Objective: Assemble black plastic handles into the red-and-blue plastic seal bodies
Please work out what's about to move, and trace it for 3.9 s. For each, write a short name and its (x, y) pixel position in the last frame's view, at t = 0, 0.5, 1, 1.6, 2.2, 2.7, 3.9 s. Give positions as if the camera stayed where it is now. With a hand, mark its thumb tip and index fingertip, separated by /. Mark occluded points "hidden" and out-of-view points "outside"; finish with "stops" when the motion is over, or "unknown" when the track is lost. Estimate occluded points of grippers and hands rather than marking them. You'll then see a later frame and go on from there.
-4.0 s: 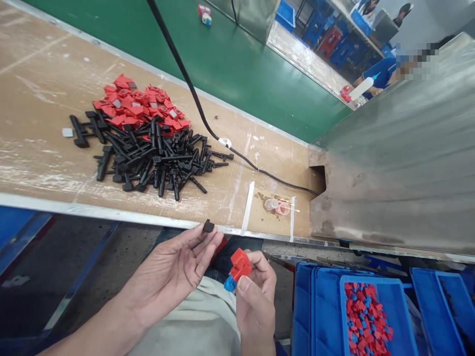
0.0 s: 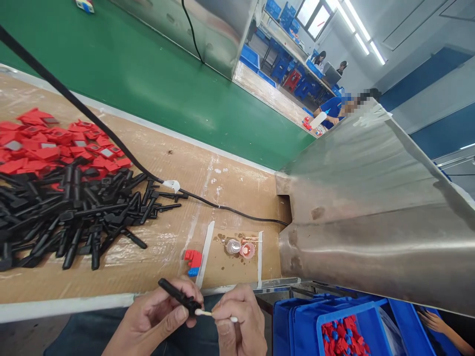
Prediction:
black plastic handle: (179, 296) (180, 299) (181, 300) (176, 305) stops
cotton swab: (216, 315) (212, 315) (206, 325) (207, 316) (200, 329) (209, 330) (208, 326)
left hand: (185, 305)/(188, 304) (188, 306)/(191, 307) (185, 308)/(191, 308) (185, 310)/(188, 313) (182, 311)/(185, 313) (183, 315)/(187, 317) (183, 314)/(188, 320)
right hand: (223, 321)/(209, 320) (216, 319)/(202, 320) (201, 328)/(189, 330) (211, 317)/(202, 319) (200, 345)/(193, 334) (213, 337)/(204, 332) (216, 326)/(203, 328)

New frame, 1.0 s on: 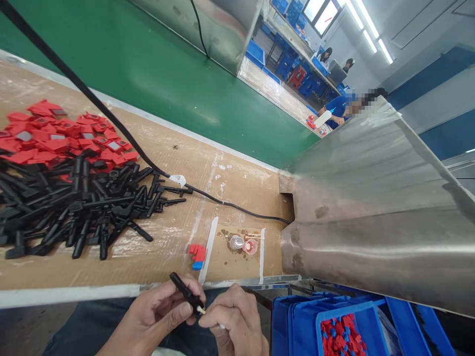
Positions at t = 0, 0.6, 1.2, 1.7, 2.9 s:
black plastic handle: (186, 293) (181, 297) stops
left hand: (190, 300)/(195, 301) (190, 303)/(192, 305) (189, 303)/(191, 305) (191, 306)/(192, 309) (190, 306)/(193, 312)
right hand: (207, 320)/(194, 322) (217, 310)/(207, 312) (207, 336)/(199, 325) (219, 329)/(210, 324) (221, 318)/(208, 320)

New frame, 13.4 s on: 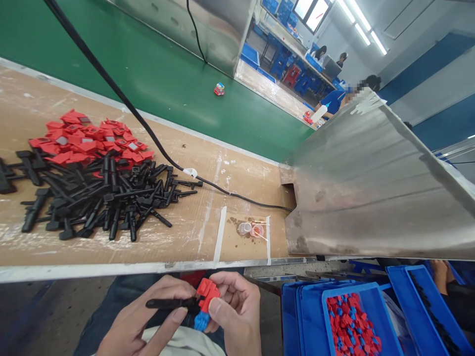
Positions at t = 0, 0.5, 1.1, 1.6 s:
black plastic handle: (173, 304) (176, 304) (178, 286) (184, 281)
left hand: (178, 306)/(189, 300) (180, 306)/(192, 303) (188, 287)/(193, 285) (186, 282)/(195, 279)

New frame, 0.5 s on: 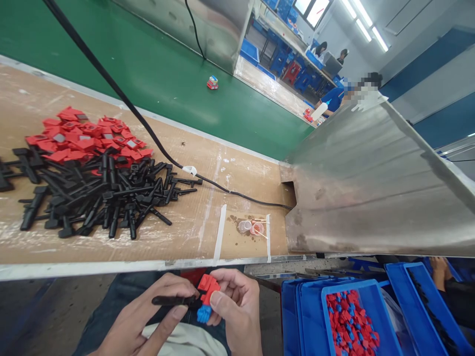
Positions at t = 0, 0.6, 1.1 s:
black plastic handle: (177, 301) (179, 283) (184, 278)
left hand: (181, 303)/(193, 300) (189, 284)/(194, 282) (187, 279)/(196, 276)

